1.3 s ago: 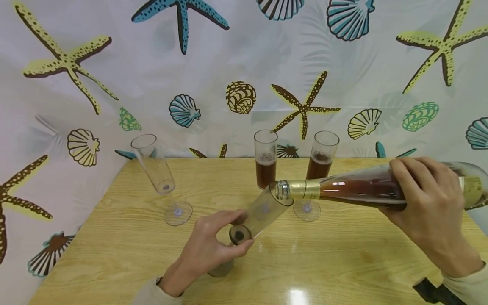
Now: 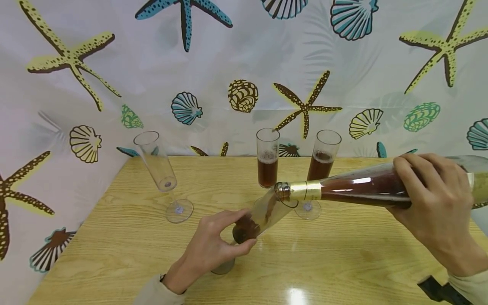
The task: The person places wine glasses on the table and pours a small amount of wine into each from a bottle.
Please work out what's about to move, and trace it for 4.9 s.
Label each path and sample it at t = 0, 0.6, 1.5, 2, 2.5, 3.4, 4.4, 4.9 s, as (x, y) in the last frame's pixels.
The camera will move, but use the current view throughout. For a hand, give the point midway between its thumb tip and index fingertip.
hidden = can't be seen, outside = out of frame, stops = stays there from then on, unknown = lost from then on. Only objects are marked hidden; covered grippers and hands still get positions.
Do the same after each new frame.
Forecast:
clear wine bottle with gold neck label: (387, 185) (388, 186) (388, 189) (374, 195) (376, 201) (399, 211) (406, 214) (400, 213)
smoky gray champagne flute: (254, 221) (254, 221) (255, 223) (254, 222) (247, 215) (212, 171) (220, 173) (220, 173)
left hand: (239, 217) (239, 218) (241, 219) (240, 217) (234, 210) (205, 170) (212, 172) (198, 176)
right hand: (365, 177) (365, 178) (360, 179) (349, 187) (353, 194) (365, 209) (364, 215) (360, 213)

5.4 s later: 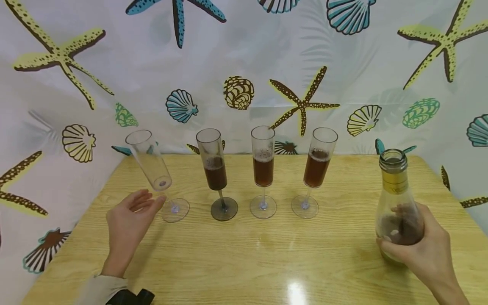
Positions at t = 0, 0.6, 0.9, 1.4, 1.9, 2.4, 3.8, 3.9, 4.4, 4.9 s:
clear wine bottle with gold neck label: (398, 213) (398, 214) (400, 214) (398, 216) (384, 208) (377, 203) (376, 190) stops
clear champagne flute: (156, 173) (156, 173) (157, 173) (159, 180) (190, 204) (229, 220) (237, 228) stops
left hand: (155, 188) (152, 168) (154, 167) (158, 172) (188, 194) (220, 213) (229, 218) stops
right hand: (358, 215) (358, 214) (359, 214) (360, 213) (359, 206) (351, 195) (350, 180) (351, 180) (354, 181) (356, 180)

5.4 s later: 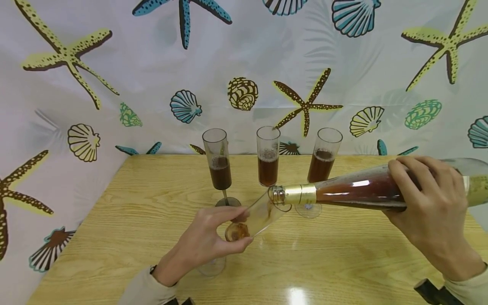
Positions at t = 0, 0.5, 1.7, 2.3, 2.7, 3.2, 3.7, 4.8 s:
clear wine bottle with gold neck label: (384, 187) (383, 186) (381, 191) (377, 190) (371, 197) (392, 203) (409, 203) (408, 200)
clear champagne flute: (248, 225) (248, 223) (245, 226) (241, 225) (231, 223) (186, 202) (176, 179) (177, 175)
left hand: (238, 218) (239, 217) (235, 218) (233, 216) (221, 212) (181, 193) (171, 172) (172, 168)
right hand: (361, 181) (361, 179) (357, 183) (350, 183) (349, 193) (361, 202) (369, 204) (365, 200)

